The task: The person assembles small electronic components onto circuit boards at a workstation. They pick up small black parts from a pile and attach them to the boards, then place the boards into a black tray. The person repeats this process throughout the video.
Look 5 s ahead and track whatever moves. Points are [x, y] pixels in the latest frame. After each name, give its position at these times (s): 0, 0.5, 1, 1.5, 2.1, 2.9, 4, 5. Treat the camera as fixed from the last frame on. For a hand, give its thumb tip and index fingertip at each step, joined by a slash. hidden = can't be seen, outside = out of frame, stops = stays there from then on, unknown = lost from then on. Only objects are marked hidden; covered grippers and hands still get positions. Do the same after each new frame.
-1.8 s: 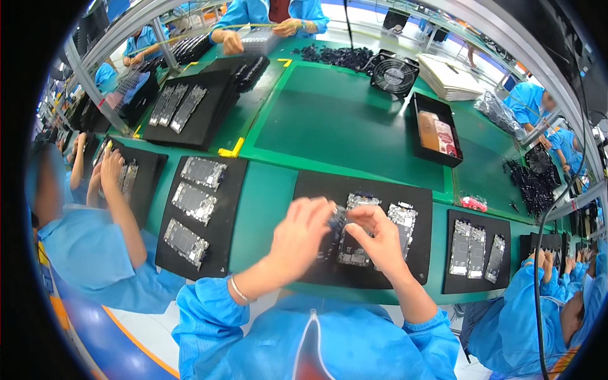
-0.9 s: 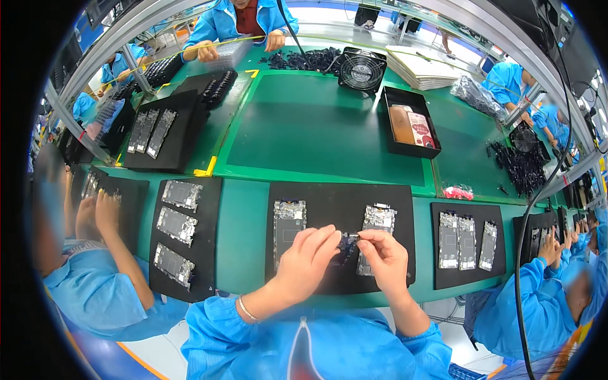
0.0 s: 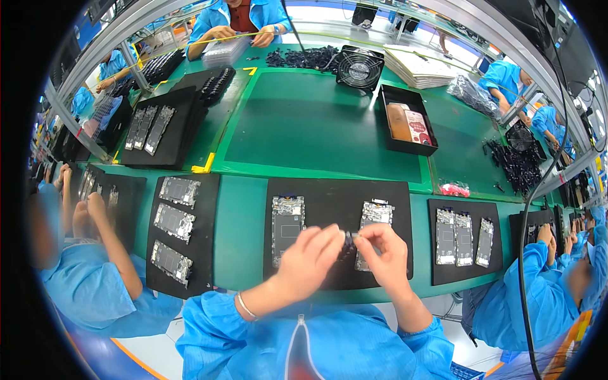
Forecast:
phone circuit board: [288, 229] [288, 229] [288, 229] [288, 229] [288, 229] [288, 229] [288, 229] [283, 249]
phone circuit board: [347, 245] [333, 224] [333, 224] [333, 224] [333, 224] [333, 224] [328, 236] [328, 228]
phone circuit board: [374, 233] [373, 240] [384, 244] [385, 251] [381, 256] [375, 232] stops
left hand: [335, 252]/[342, 235] [379, 227]/[380, 200] [375, 248]/[384, 225] [372, 258]/[386, 241] [367, 262]/[377, 249] [339, 219]/[339, 181] [327, 226]/[335, 199] [285, 242]/[286, 213]
right hand: [355, 243]/[360, 231] [404, 218]/[402, 213] [396, 241]/[397, 232] [392, 251]/[398, 246] [393, 258]/[395, 251] [412, 218]/[408, 219] [356, 198]/[352, 199] [302, 220]/[300, 218]

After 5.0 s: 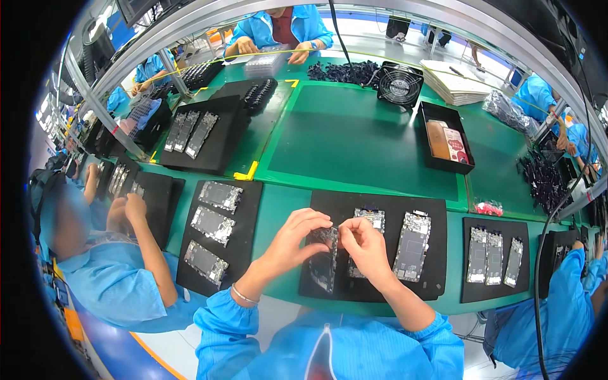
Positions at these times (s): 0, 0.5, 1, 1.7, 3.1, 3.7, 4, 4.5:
black foam tray: [374, 248] [374, 248] [374, 248] [388, 250] [495, 257] stops
phone circuit board: [323, 258] [322, 258] [332, 240] [483, 259] stops
phone circuit board: hidden hidden hidden hidden [321, 245] [334, 252] [340, 258] [344, 263]
left hand: [325, 251]/[329, 224] [323, 252]/[328, 227] [331, 226]/[330, 196] [306, 253]/[305, 239] [322, 239]/[324, 205] [324, 260]/[329, 235] [326, 266]/[334, 245] [327, 274]/[337, 254]
right hand: [343, 231]/[341, 229] [339, 233]/[338, 231] [482, 196]/[484, 197] [442, 243]/[444, 238] [360, 234]/[360, 221] [344, 247]/[345, 239] [348, 255]/[348, 247] [349, 266]/[353, 256]

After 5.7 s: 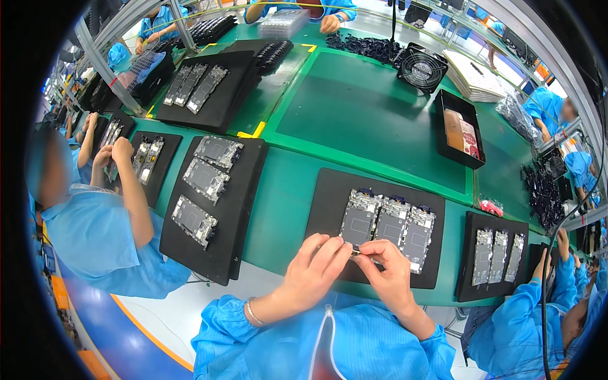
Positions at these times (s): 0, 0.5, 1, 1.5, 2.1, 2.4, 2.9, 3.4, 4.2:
phone circuit board: [353, 252] [356, 253] [353, 258] [355, 259] [358, 258] [359, 260] [327, 222] [321, 217] [321, 217]
phone circuit board: [359, 220] [359, 220] [359, 220] [359, 220] [359, 220] [359, 220] [357, 223] [362, 230] [384, 247]
phone circuit board: [390, 227] [390, 227] [390, 227] [390, 227] [390, 227] [390, 227] [390, 227] [402, 231] [406, 228]
left hand: [330, 260]/[349, 247] [333, 263]/[351, 251] [337, 267]/[349, 254] [339, 267]/[351, 252] [341, 266]/[353, 250] [339, 267]/[354, 254] [332, 209]/[337, 183] [368, 220]/[374, 195] [367, 255]/[385, 237]
right hand: [356, 258]/[363, 250] [360, 260]/[365, 256] [354, 264]/[363, 260] [354, 265]/[364, 260] [354, 265]/[365, 258] [358, 266]/[365, 262] [355, 255]/[367, 234] [392, 248]/[401, 228] [388, 250]/[395, 244]

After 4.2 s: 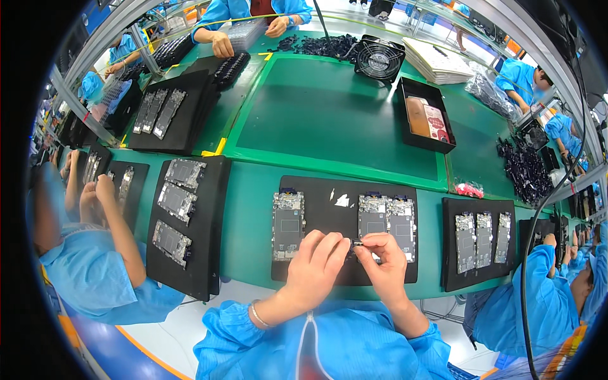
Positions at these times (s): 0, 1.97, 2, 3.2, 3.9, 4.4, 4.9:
phone circuit board: [351, 247] [335, 226] stops
phone circuit board: [372, 225] [399, 244] [399, 244] [390, 221] stops
phone circuit board: [401, 229] [401, 229] [401, 229] [408, 242] [413, 251] [412, 253] [402, 255]
left hand: [336, 257]/[347, 238] [376, 255]/[393, 242] [376, 255]/[393, 243] [403, 243]/[417, 221] [401, 256]/[418, 241] [398, 260]/[414, 247] [390, 255]/[403, 243]
right hand: [356, 250]/[363, 243] [395, 248]/[399, 243] [394, 249]/[399, 243] [424, 233]/[422, 225] [419, 249]/[426, 243] [417, 253]/[424, 250] [415, 250]/[415, 244]

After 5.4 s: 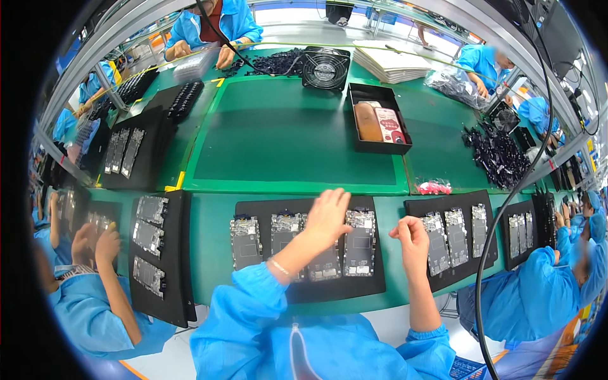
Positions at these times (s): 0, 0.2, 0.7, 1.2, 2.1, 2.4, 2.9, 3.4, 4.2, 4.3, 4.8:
phone circuit board: [246, 245] [246, 245] [246, 245] [246, 245] [246, 245] [246, 245] [250, 252] [236, 265] [245, 256] [250, 254] [435, 237]
phone circuit board: [287, 244] [287, 244] [287, 244] [287, 244] [279, 261] [278, 261] [281, 255] stops
left hand: [348, 225]/[346, 196] [321, 238]/[321, 211] [313, 250]/[317, 223] [324, 236]/[329, 211] [282, 253]/[278, 225] [283, 256]/[280, 227] [256, 240]/[249, 213] [238, 253]/[231, 228] [246, 239]/[241, 216] [251, 238]/[247, 214] [232, 271]/[227, 254]
right hand: [401, 222]/[398, 223] [371, 230]/[370, 231] [331, 230]/[331, 228] [354, 211]/[351, 211] [293, 232]/[292, 233] [293, 230]/[292, 230] [303, 227]/[301, 231] [249, 233]/[250, 234] [353, 189]/[356, 189] [403, 174]/[406, 174] [372, 243]/[385, 243]

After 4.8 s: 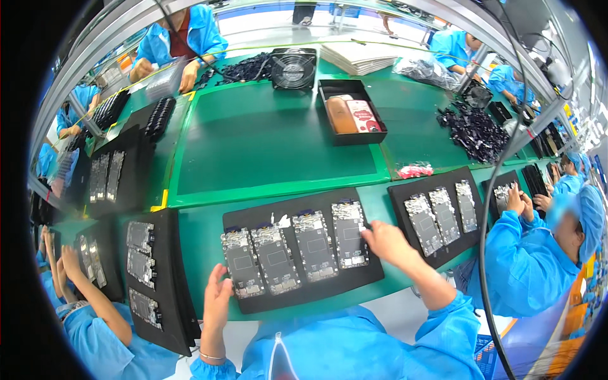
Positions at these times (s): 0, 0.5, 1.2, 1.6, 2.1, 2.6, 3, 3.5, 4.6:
black foam tray: [300, 250] [382, 232] [440, 214] stops
stack of black foam trays: [159, 278] [159, 278] [159, 278] [171, 273] [242, 267] [282, 243] stops
phone circuit board: [141, 237] [141, 237] [141, 237] [141, 237] [141, 237] [141, 237] [238, 258] [257, 256] [247, 251]
phone circuit board: [142, 268] [142, 268] [142, 268] [142, 268] [142, 268] [142, 268] [283, 233] stops
left hand: [229, 282]/[221, 267] [318, 266]/[310, 247] [161, 259]/[146, 246] [136, 278]/[141, 288] [224, 307]/[238, 299] [269, 254]/[262, 229] [236, 245]/[224, 219] [254, 261]/[238, 241] [247, 241]/[232, 215]
right hand: [362, 233]/[374, 231] [441, 208]/[439, 206] [403, 220]/[399, 207] [265, 310]/[255, 288] [309, 220]/[306, 218] [329, 251]/[330, 233] [291, 275]/[275, 252] [270, 244]/[265, 235] [284, 235]/[285, 221]

